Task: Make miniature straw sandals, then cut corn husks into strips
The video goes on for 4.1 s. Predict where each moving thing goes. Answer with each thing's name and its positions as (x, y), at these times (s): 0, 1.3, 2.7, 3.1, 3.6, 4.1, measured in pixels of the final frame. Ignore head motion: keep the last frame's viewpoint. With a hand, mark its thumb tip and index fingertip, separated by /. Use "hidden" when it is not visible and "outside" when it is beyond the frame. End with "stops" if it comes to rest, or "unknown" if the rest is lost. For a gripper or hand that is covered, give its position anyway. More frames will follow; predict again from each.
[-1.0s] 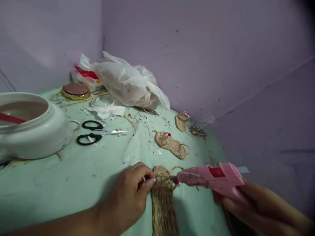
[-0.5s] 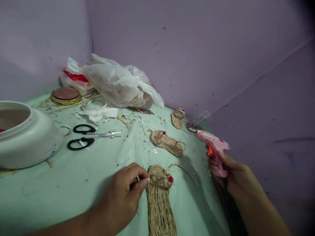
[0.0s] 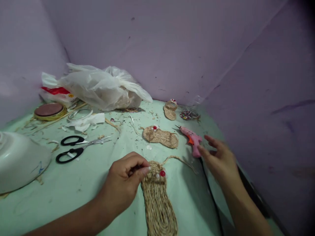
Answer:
left hand: (147, 167)/(149, 173) (156, 170)/(158, 176) (153, 168)/(157, 175) (151, 166)/(157, 171) (151, 170)/(158, 175) (154, 165)/(157, 173)

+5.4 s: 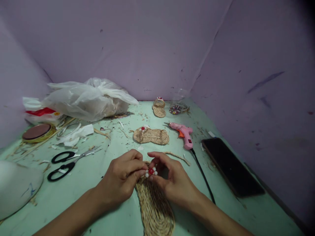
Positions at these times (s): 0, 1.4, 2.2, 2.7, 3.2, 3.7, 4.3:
woven straw sandal with beads: (155, 202) (156, 217) (144, 194) (145, 193) (146, 196) (147, 197) (149, 210)
left hand: (142, 169)/(148, 174) (144, 168)/(141, 168) (147, 170)/(143, 167) (148, 169)/(144, 168) (149, 168)/(144, 168) (149, 168)/(144, 167) (125, 162)/(122, 173)
right hand: (151, 177)/(147, 156) (161, 176)/(159, 164) (155, 178)/(153, 159) (155, 179)/(153, 159) (155, 177)/(152, 159) (155, 177)/(152, 160) (173, 181)/(172, 183)

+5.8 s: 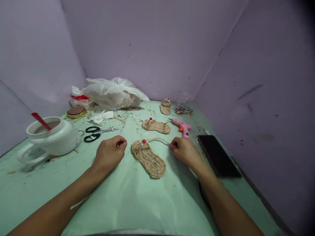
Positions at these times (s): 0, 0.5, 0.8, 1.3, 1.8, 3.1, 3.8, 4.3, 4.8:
woven straw sandal with beads: (149, 159) (149, 159) (149, 159) (155, 164) (154, 163) (149, 159) (150, 138) stops
twisted straw strand: (161, 140) (171, 130) (179, 123) (165, 108) (120, 81) (117, 132) (118, 132) (119, 133) (123, 133)
left hand: (125, 144)/(126, 145) (127, 145)/(128, 146) (151, 136)/(152, 134) (165, 117)/(165, 120) (126, 91)/(130, 95) (120, 132)/(121, 136) (121, 131)/(120, 136) (123, 133)/(122, 138) (126, 136)/(125, 143)

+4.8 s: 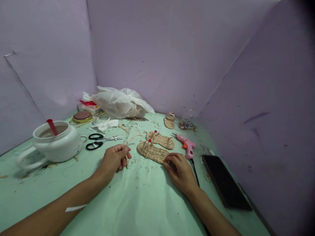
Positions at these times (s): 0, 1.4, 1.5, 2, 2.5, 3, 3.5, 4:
twisted straw strand: (128, 144) (154, 154) (154, 153) (152, 153) (153, 152) (151, 154) (153, 163) (156, 186)
left hand: (131, 148)/(129, 156) (149, 156)/(149, 164) (151, 156)/(151, 163) (145, 162)/(148, 162) (145, 163)/(146, 168) (142, 161)/(143, 164) (146, 170)/(148, 175) (155, 175)/(146, 183)
right hand: (167, 162)/(166, 160) (166, 159)/(164, 155) (167, 157)/(164, 154) (165, 160)/(162, 158) (162, 161)/(161, 160) (161, 165)/(161, 164) (166, 162)/(161, 153) (158, 195)/(155, 199)

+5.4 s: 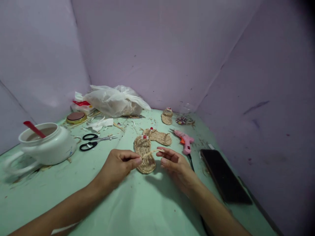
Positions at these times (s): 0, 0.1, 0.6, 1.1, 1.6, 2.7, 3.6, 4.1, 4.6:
twisted straw strand: (147, 155) (147, 157) (152, 166) (154, 170) (149, 170) (155, 161) (167, 155) (163, 159) (162, 162)
left hand: (144, 161)/(142, 165) (146, 163)/(144, 166) (151, 174)/(146, 178) (153, 177)/(143, 186) (148, 176)/(144, 181) (142, 172)/(140, 174) (122, 142)/(120, 145) (142, 162)/(145, 163) (152, 177)/(145, 183)
right hand: (160, 158)/(158, 149) (160, 158)/(157, 153) (163, 155)/(158, 158) (159, 161)/(154, 160) (156, 164)/(154, 162) unknown

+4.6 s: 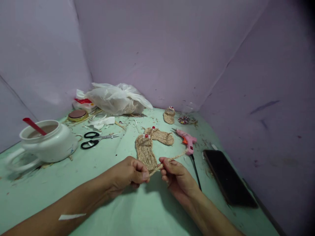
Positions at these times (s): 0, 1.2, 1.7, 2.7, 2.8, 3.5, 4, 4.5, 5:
twisted straw strand: (165, 163) (156, 166) (154, 169) (152, 152) (152, 154) (152, 149) (150, 152) stops
left hand: (154, 178)/(146, 183) (144, 170)/(143, 175) (147, 174)/(148, 177) (140, 165)/(140, 166) (139, 164)/(140, 164) (141, 158)/(141, 159) (140, 163)/(141, 165) (139, 163)/(140, 164) (137, 163)/(139, 164)

